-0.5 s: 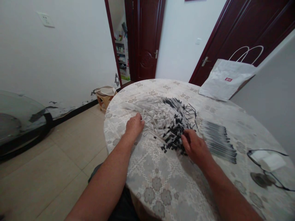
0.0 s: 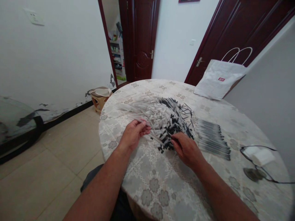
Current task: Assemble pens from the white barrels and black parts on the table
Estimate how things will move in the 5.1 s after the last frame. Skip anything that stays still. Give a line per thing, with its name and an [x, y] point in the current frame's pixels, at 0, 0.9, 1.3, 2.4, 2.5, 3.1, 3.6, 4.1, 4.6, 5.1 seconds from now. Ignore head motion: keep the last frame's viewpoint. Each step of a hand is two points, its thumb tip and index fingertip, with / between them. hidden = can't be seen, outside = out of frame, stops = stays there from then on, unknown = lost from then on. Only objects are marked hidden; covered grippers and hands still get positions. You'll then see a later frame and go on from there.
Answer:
translucent white pen barrel: [142, 123] [150, 127] [153, 129] [161, 135] [161, 135] [159, 132] [149, 126] stops
thin black pen refill: [169, 136] [163, 135] [164, 136] [168, 144] [168, 144] hidden hidden hidden hidden hidden
left hand: [147, 122]/[146, 122] [155, 125]/[153, 125] [159, 130]/[157, 129] [167, 138]/[166, 139] [167, 139]/[166, 139] [167, 137]/[165, 138] [154, 125]/[152, 126] stops
right hand: [173, 141]/[170, 139] [169, 143]/[167, 140] [170, 143]/[166, 139] [167, 153]/[172, 148] [167, 154]/[172, 149] [169, 146]/[171, 148] [181, 138]/[180, 137] [173, 147]/[174, 146] [176, 145]/[175, 145] [164, 153]/[163, 153]

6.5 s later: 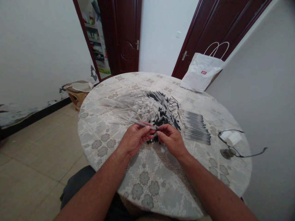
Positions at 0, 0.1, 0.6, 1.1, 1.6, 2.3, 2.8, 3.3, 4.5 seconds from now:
translucent white pen barrel: [145, 125] [145, 125] [145, 127] [146, 127] [145, 126] [145, 127] [145, 128] [146, 128] [156, 124]
left hand: [151, 128]/[150, 125] [152, 128]/[150, 125] [153, 128]/[151, 127] [154, 129]/[152, 127] [154, 129]/[152, 127] [154, 130]/[152, 129] [155, 130]/[153, 129] [155, 130]/[153, 131] [131, 129]/[130, 130]
right hand: [157, 132]/[158, 130] [157, 133]/[158, 131] [159, 132]/[158, 130] [160, 133]/[160, 131] [160, 134]/[159, 133] [161, 133]/[160, 138] [160, 133]/[159, 139] [161, 133]/[160, 141] [164, 131]/[164, 129]

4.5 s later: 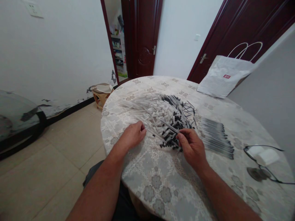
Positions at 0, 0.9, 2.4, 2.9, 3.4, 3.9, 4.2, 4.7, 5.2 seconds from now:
translucent white pen barrel: [171, 128] [164, 131] [162, 132] [163, 132] [169, 133] [214, 128] [212, 129] hidden hidden
translucent white pen cap: [144, 127] [146, 120] [152, 123] [154, 124] hidden hidden hidden hidden hidden
left hand: [146, 130]/[145, 131] [149, 119]/[148, 121] [152, 119]/[153, 123] [154, 118]/[154, 123] [168, 131]/[168, 131] [161, 128]/[159, 128] [154, 128]/[153, 126] [150, 129]/[149, 126] [148, 133]/[148, 129]
right hand: [179, 136]/[179, 133] [174, 138]/[172, 137] [172, 142]/[168, 138] [172, 137]/[171, 139] [173, 139]/[170, 138] [210, 129]/[206, 128] [212, 131]/[209, 129] [217, 134]/[212, 132] [212, 131]/[208, 128]

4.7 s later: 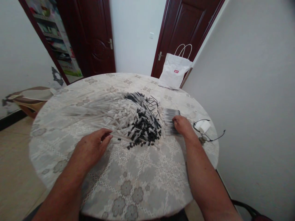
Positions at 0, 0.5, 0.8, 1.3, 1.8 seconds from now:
thin black pen refill: hidden hidden [160, 118] [156, 124] [157, 116]
left hand: [111, 136]/[111, 133] [109, 141]/[111, 137] [112, 144]/[114, 139] [111, 147]/[114, 142] [93, 138]/[96, 135]
right hand: [175, 121]/[172, 121] [171, 120]/[169, 119] [161, 125]/[161, 125] [157, 130]/[160, 132] [159, 123]/[160, 122]

